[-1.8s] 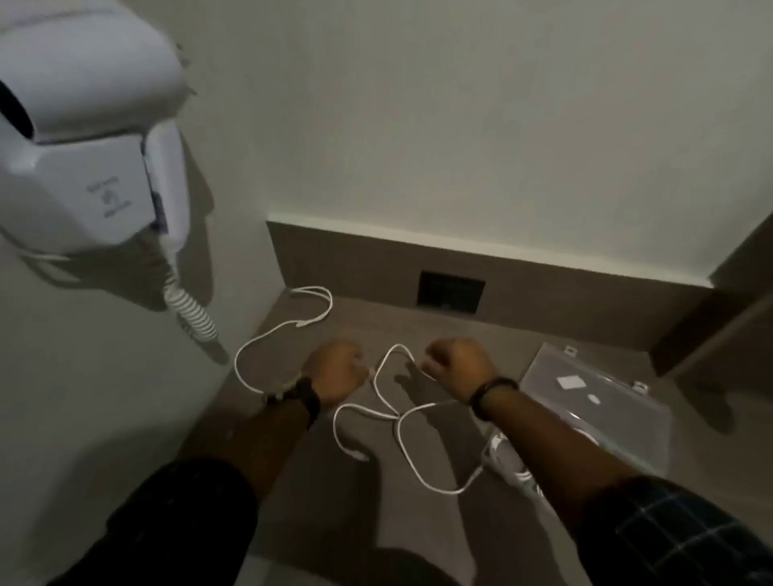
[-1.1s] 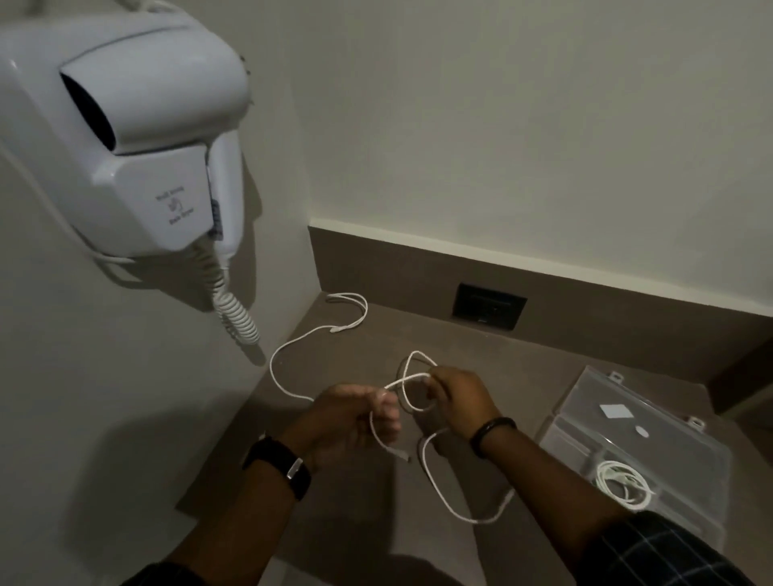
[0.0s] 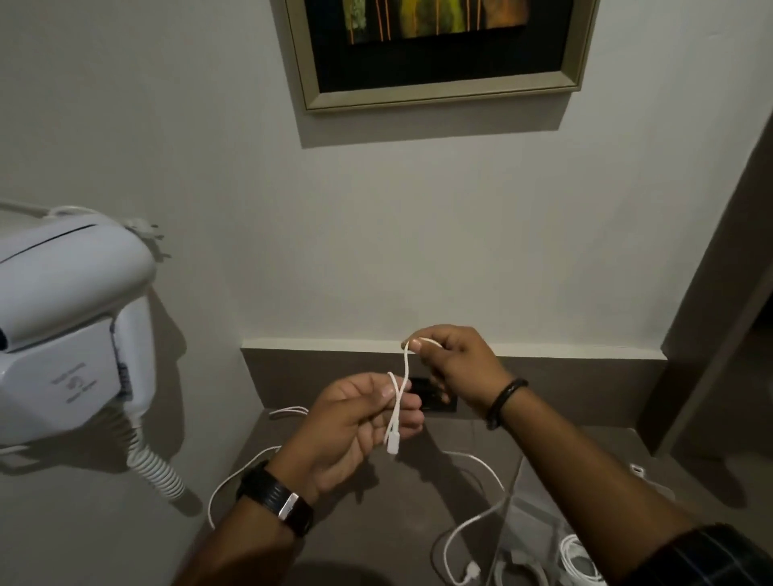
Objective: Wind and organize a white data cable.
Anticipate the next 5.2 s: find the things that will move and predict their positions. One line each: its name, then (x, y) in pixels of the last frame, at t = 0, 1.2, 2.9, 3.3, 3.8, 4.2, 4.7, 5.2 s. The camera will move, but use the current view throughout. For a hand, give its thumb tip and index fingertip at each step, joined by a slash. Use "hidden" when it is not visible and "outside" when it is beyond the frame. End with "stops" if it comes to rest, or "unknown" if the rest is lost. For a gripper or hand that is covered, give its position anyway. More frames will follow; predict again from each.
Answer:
white data cable: (399, 393) (381, 332) (382, 327) (417, 389) (390, 357) (337, 307) (388, 364) (425, 301)
left hand: (391, 388)/(410, 388) (314, 284)/(384, 303) (314, 297)/(384, 299) (403, 321)/(440, 371) (378, 320)/(390, 329) (333, 289)/(337, 283) (385, 346)/(400, 355) (389, 257)/(429, 274)
right hand: (413, 339)/(405, 350) (362, 391)/(366, 424) (370, 410)/(379, 425) (423, 341)/(419, 334) (424, 336)/(426, 339) unknown

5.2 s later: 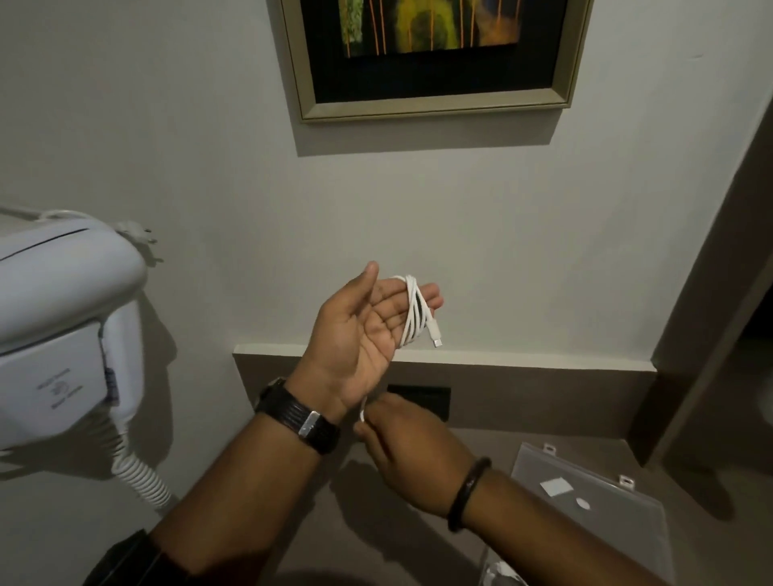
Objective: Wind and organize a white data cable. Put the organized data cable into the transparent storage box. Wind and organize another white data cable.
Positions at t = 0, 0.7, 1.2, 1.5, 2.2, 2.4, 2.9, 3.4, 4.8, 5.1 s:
white data cable: (414, 311) (416, 362) (428, 377) (459, 395) (562, 497) (557, 515) (529, 538) (520, 540) (513, 532) (513, 532)
white data cable: (232, 470) (232, 470) (232, 470) (232, 470) (232, 470) (232, 470) (232, 470) (232, 470) (222, 521) (270, 499)
left hand: (379, 266)/(419, 283) (418, 381)/(431, 371) (433, 374)/(438, 379) (456, 387)/(453, 366) (549, 475)/(552, 479) (544, 496)/(543, 501) (514, 511)/(510, 506) (511, 514)/(502, 511) outside (277, 584)/outside
right hand: (356, 419)/(366, 435) (445, 368)/(433, 354) (436, 377)/(429, 354) (473, 385)/(464, 388) (576, 491)/(586, 463) (569, 507)/(574, 482) (539, 529)/(539, 532) (542, 534)/(537, 537) outside (300, 543)/(293, 551)

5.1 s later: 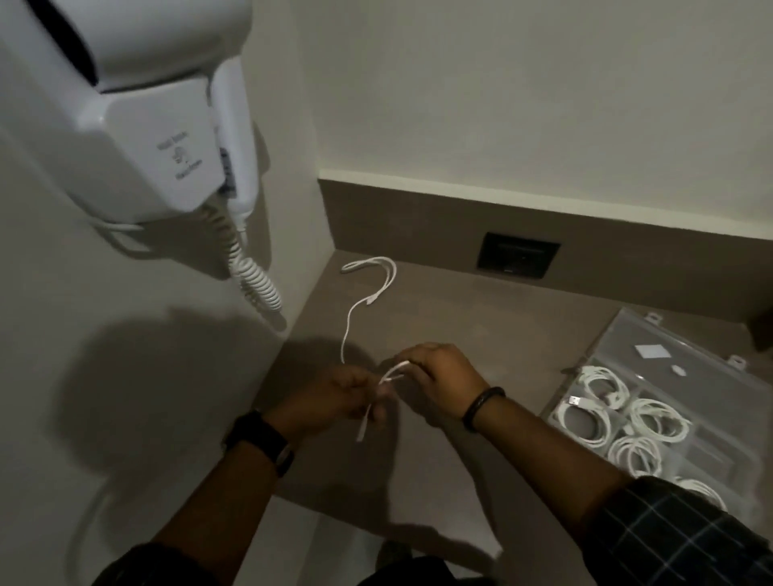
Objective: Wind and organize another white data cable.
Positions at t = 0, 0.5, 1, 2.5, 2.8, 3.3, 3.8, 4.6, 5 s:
white data cable: (353, 326) (458, 301) (528, 246) (516, 233) (527, 244) (504, 171) (548, 235) (544, 238) (579, 236)
left hand: (385, 390)/(389, 401) (493, 224)/(501, 202) (583, 248)/(601, 281) (581, 194)/(588, 227) (616, 190)/(642, 224) (563, 103)/(598, 110) (643, 174)/(676, 209) (620, 186)/(623, 235) (647, 203)/(634, 231)
right hand: (403, 362)/(394, 367) (496, 313)/(498, 339) (613, 197)/(600, 216) (607, 207)/(600, 213) (640, 153)/(629, 154) (539, 242)/(529, 269) (661, 140)/(659, 141) (632, 210)/(625, 201) (631, 234)/(637, 186)

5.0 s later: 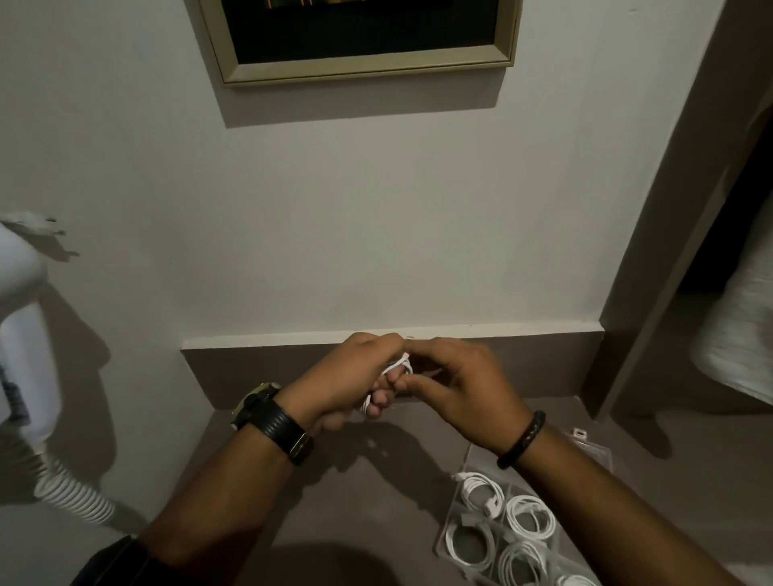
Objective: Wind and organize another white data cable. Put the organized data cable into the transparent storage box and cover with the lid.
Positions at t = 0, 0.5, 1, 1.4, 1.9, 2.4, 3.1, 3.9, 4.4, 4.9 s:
white data cable: (394, 371) (488, 412) (578, 479) (625, 526) (590, 527) (604, 533) (598, 538) (582, 522) stops
transparent storage box with hinged lid: (522, 514) (522, 514) (522, 514) (522, 514) (522, 514) (522, 514) (522, 514) (532, 509) (531, 508) (523, 535)
left hand: (400, 354)/(394, 378) (491, 396)/(497, 393) (581, 455)/(600, 462) (616, 509)/(624, 480) (580, 503)/(569, 502) (580, 515)/(578, 520) (584, 549)/(566, 523) (485, 419)/(490, 436) (461, 484)/(477, 447) (460, 491)/(460, 460)
right hand: (398, 379)/(388, 344) (497, 398)/(491, 388) (591, 474)/(605, 503) (637, 518)/(646, 537) (601, 525)/(609, 547) (611, 531)/(619, 527) (601, 560)/(600, 534) (606, 473)/(614, 471) (617, 482)/(601, 462) (620, 546)/(604, 514)

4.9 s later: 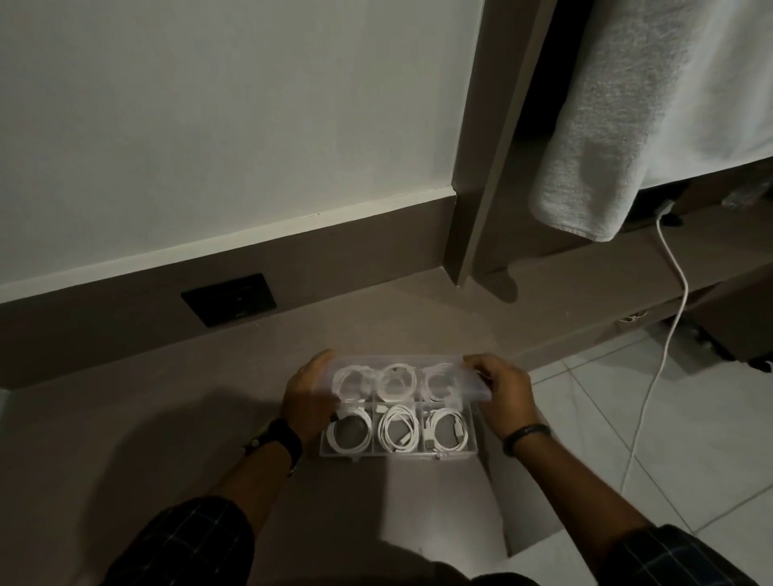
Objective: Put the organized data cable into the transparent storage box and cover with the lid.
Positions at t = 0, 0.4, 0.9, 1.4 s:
left hand: (335, 389)/(332, 359) (353, 437)/(348, 393) (370, 471)/(355, 407) (375, 450)/(357, 385)
right hand: (475, 389)/(461, 369) (456, 421)/(446, 389) (417, 465)/(426, 400) (401, 433)/(421, 377)

